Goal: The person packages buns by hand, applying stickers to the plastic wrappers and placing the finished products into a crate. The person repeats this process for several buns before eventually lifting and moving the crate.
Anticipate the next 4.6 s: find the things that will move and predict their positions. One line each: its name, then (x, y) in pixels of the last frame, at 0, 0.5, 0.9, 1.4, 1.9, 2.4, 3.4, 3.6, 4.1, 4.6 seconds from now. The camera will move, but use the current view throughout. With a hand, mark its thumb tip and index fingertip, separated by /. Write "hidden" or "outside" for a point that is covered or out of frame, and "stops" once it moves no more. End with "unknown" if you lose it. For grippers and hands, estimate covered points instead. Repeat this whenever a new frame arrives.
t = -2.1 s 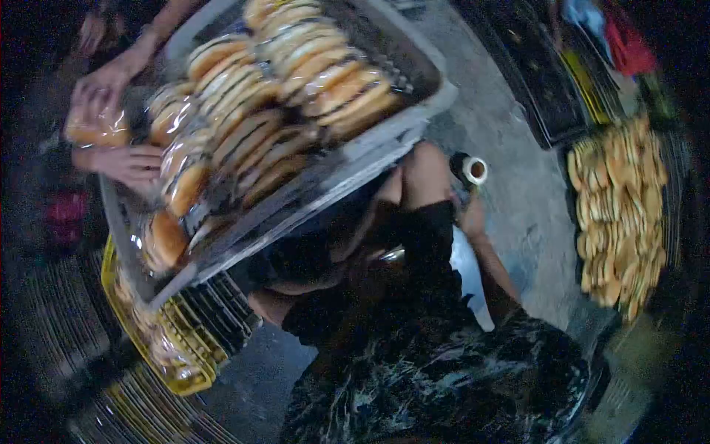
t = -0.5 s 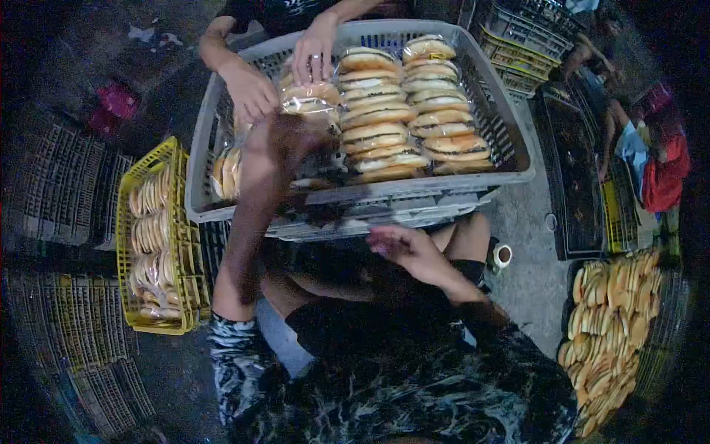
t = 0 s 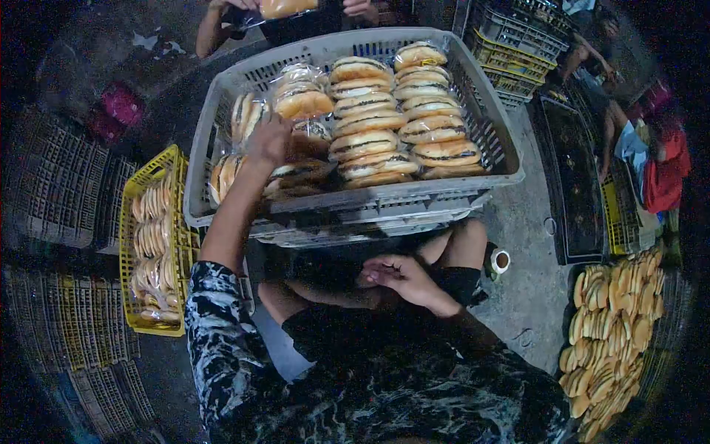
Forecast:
plastic-wrapped bun with yellow sticker: (307, 138) (377, 207) (389, 288) (391, 300) (382, 305) (398, 298) (401, 268) (399, 264) (397, 280) (279, 150)
left hand: (287, 140)/(284, 122) (349, 227)/(346, 184) (388, 308)/(374, 259) (374, 264)/(367, 243) (370, 262)/(378, 260) (389, 273)/(384, 273) (391, 255)/(393, 252) (390, 256)/(387, 248) (396, 280)/(389, 262) (247, 139)/(248, 127)
right hand: (373, 276)/(367, 267) (443, 225)/(394, 211) (405, 263)/(405, 260) (403, 240)/(388, 251) (382, 265)/(375, 263) (394, 269)/(393, 262) (482, 301)/(487, 305) (484, 293)/(485, 299) (395, 259)/(384, 244) (374, 197)/(377, 171)

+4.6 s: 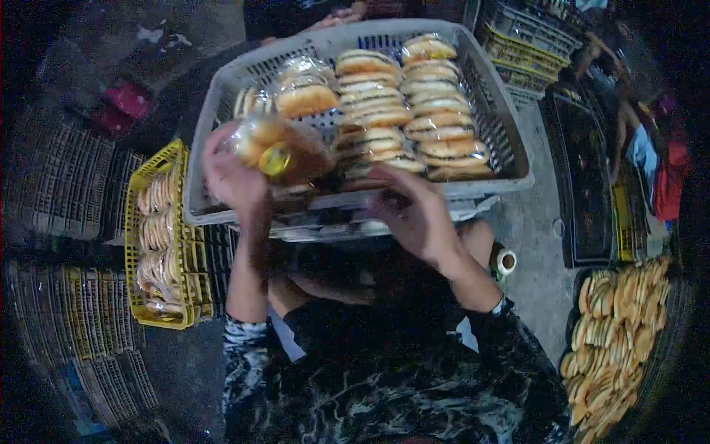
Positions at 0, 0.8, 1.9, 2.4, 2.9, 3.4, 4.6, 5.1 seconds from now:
plastic-wrapped bun with yellow sticker: (277, 150) hidden (240, 178) stops
left hand: (241, 142)/(243, 127) (269, 161)/(250, 127) (100, 393)/(86, 361) (91, 412)/(76, 381) (171, 190)/(164, 191) (195, 185)/(190, 187) stops
right hand: (375, 202)/(379, 174) (399, 177)/(410, 159) (420, 151)/(438, 152) (417, 152)/(439, 151) (527, 161)/(547, 152) (510, 171)/(506, 166) (434, 178)/(421, 177) (434, 176)/(423, 177)

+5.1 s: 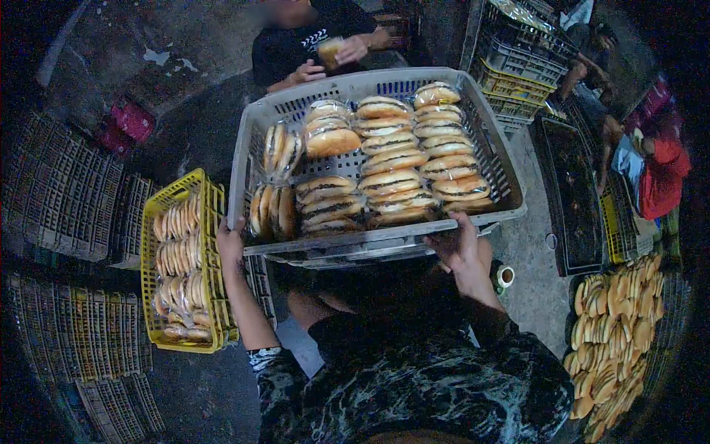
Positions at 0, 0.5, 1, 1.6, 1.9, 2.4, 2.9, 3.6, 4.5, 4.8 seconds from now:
gray plastic crate of wrapped buns: (375, 161) (373, 163) (373, 167) (349, 216) (380, 253) (316, 195) (298, 187) (296, 185) (285, 187) (266, 184)
left hand: (242, 218)/(228, 216) (240, 233)/(235, 210) (227, 236)/(219, 212) (232, 318)/(218, 293) (298, 439)/(250, 411) (334, 325)/(292, 322) (353, 264)/(311, 275) (359, 253)/(319, 265) (313, 284)/(300, 270) (272, 287)/(271, 265)
right hand: (453, 211)/(444, 212) (453, 211)/(444, 210) (452, 215)/(441, 207) (448, 250)/(440, 248) (499, 241)/(485, 241) (360, 188)/(347, 194) (340, 148)/(334, 151) (339, 147)/(335, 150) (333, 181)/(324, 168) (321, 182)/(311, 181)

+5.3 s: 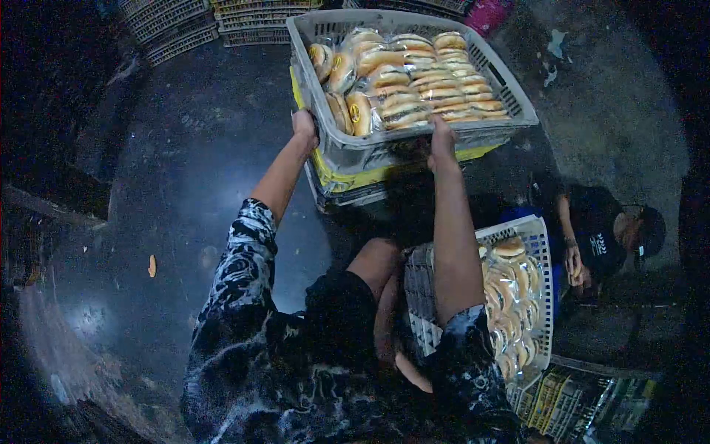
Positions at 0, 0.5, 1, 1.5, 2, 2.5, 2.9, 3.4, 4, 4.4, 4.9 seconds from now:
gray plastic crate of wrapped buns: (405, 83) (402, 94) (325, 20) stops
plastic-wrapped bun with yellow sticker: hidden hidden (416, 213) (415, 247) (356, 222) (323, 245) (325, 244) (326, 278) (327, 294) (353, 297) (355, 298)
left hand: (310, 110)/(317, 106) (298, 102)/(292, 103) (368, 147)/(379, 145) (412, 257)/(428, 256) (344, 223)/(382, 194) (325, 219)/(369, 231) (337, 234)/(355, 230) (353, 254)/(357, 248) (345, 284)/(346, 287) (368, 287)/(368, 290) (374, 288)/(380, 284)
right hand: (431, 112)/(428, 120) (430, 103)/(429, 117) (289, 247)/(301, 241) (319, 279)/(336, 275) (362, 263)/(383, 258) (378, 266)/(375, 257) (362, 237)/(385, 231) (371, 254)/(372, 260) (336, 316)/(346, 318) (313, 378)/(309, 381) (345, 376)/(342, 371)

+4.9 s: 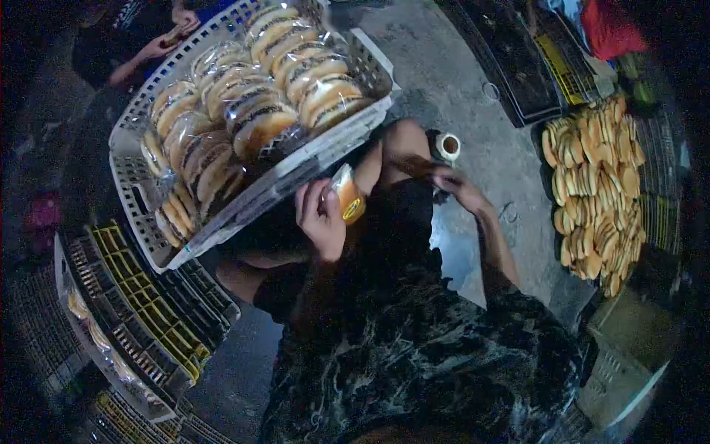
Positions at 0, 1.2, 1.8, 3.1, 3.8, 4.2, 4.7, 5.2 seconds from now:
plastic-wrapped bun with yellow sticker: (347, 199) (265, 156) (275, 152) stops
plastic-wrapped bun with yellow sticker: (265, 131) (255, 132) (329, 215) (337, 248) (361, 217) (329, 209) (349, 216) (276, 181)
left hand: (330, 188)/(324, 181) (283, 167)/(272, 151) (303, 256)/(269, 210) (308, 233)/(306, 227) (348, 218)/(342, 208) (301, 210)/(301, 201) (342, 227)/(330, 212) (237, 183)/(232, 175)
right hand: (435, 181)/(430, 184) (267, 120)/(255, 105) (319, 181)/(323, 177) (318, 227)/(308, 217) (429, 183)/(428, 175) (454, 194)/(458, 195) (346, 203)/(338, 197) (297, 204)/(293, 178)

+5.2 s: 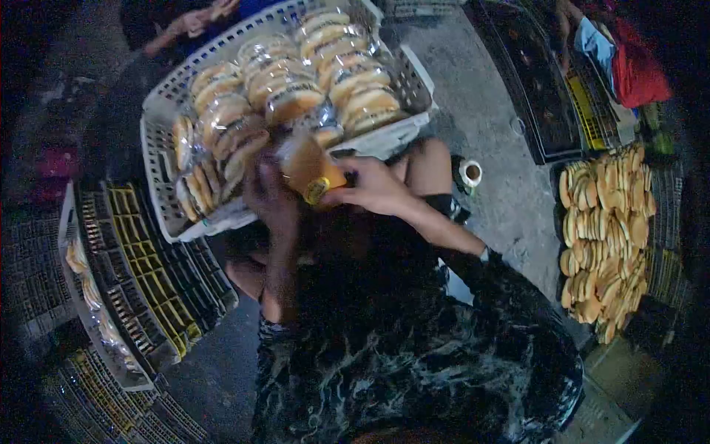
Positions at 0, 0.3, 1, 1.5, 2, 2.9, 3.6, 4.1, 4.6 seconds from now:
plastic-wrapped bun with yellow sticker: (309, 172) (308, 123) (301, 128) stops
plastic-wrapped bun with yellow sticker: (294, 102) (294, 102) (348, 214) (368, 247) (360, 242) (367, 246) (385, 235) (368, 208) (353, 200)
left hand: (280, 161)/(274, 154) (301, 114)/(296, 96) (341, 224)/(304, 187) (340, 232)/(340, 204) (333, 219)/(327, 190) (349, 230)/(349, 226) (378, 221)/(374, 211) (361, 204)/(354, 197) (321, 185)/(317, 176)
right hand: (330, 195)/(330, 171) (382, 182)/(374, 176) (368, 194)/(361, 181) (373, 190)/(368, 198) (354, 196)/(346, 195) (367, 222)/(364, 213) (450, 211)/(454, 202) (440, 192)/(434, 195) (334, 177)/(332, 171)

